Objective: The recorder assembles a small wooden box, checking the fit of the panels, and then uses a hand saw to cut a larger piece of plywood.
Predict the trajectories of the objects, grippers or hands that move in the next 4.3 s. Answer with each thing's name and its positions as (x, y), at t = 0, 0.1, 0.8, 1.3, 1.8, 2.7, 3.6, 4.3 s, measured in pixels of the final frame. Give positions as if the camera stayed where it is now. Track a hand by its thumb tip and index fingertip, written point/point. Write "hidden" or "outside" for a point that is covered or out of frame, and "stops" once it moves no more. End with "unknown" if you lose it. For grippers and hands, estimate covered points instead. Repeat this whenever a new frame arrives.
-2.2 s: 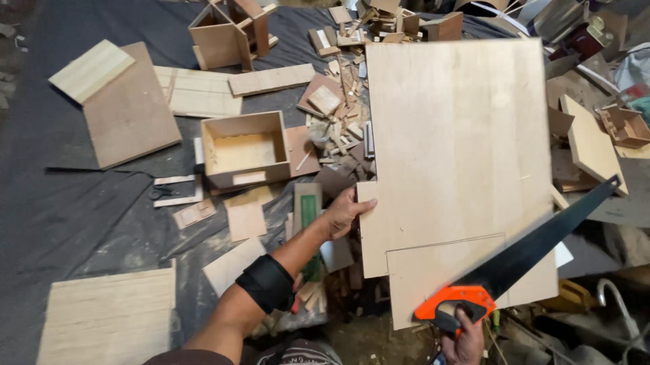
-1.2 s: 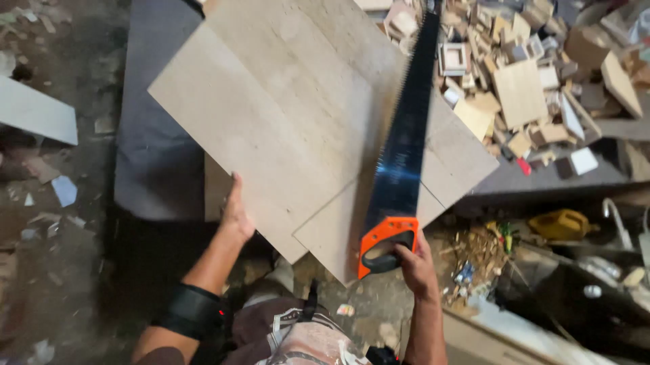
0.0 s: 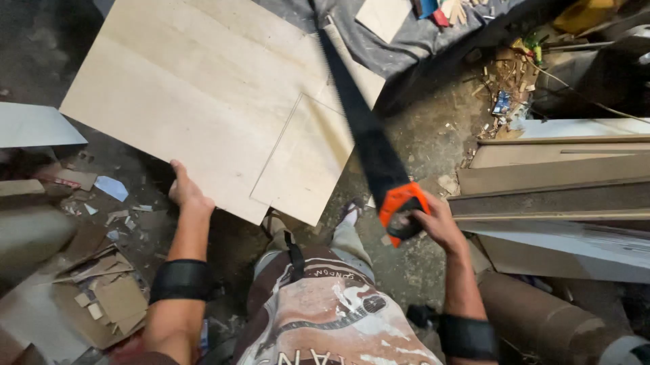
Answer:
large notched plywood sheet with pencil lines: (223, 101) (213, 96) (241, 139) (245, 145) (249, 150) (294, 153) (285, 121) (337, 175)
hand saw with orange handle: (373, 142) (398, 149) (427, 201) (412, 197) (418, 195) (413, 185) (357, 125) (407, 196)
left hand: (173, 160)/(192, 160) (169, 158)/(189, 157) (191, 209)/(213, 205) (229, 224)/(246, 214) (296, 230)/(292, 236) (247, 236)/(254, 231) (219, 97)/(205, 104) (286, 142)/(269, 148)
right hand: (412, 214)/(405, 199) (423, 230)/(419, 212) (428, 285)/(430, 265) (420, 276)/(419, 257) (423, 272)/(424, 254) (409, 253)/(410, 239) (370, 184)/(374, 169) (407, 236)/(419, 229)

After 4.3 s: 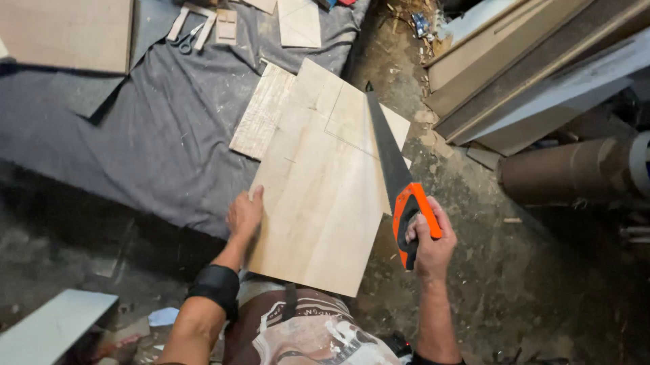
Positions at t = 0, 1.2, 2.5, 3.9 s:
large notched plywood sheet with pencil lines: (323, 180) (356, 172) (372, 151) (368, 149)
hand saw with orange handle: (398, 177) (378, 104) (360, 72) (356, 73)
left hand: (261, 188)/(250, 199) (320, 146)/(314, 128) (347, 69)/(342, 66) (358, 66)/(351, 63)
right hand: (420, 216)/(426, 199) (384, 133)/(395, 118) (359, 109)/(373, 100) (349, 110)/(365, 100)

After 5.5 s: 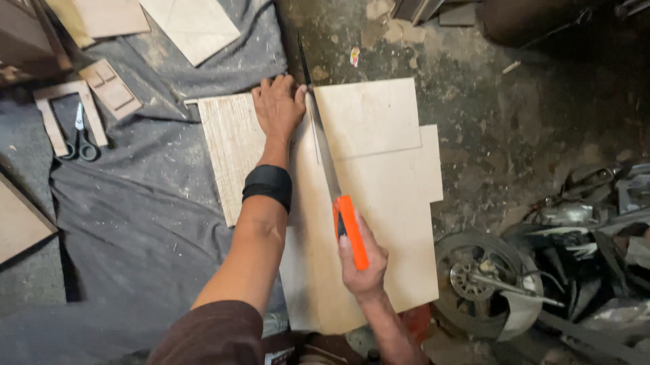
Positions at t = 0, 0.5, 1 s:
hand saw with orange handle: (332, 170) (331, 157) (334, 145)
right hand: (346, 235)/(358, 208) (341, 214)/(351, 188) (344, 203)/(355, 174)

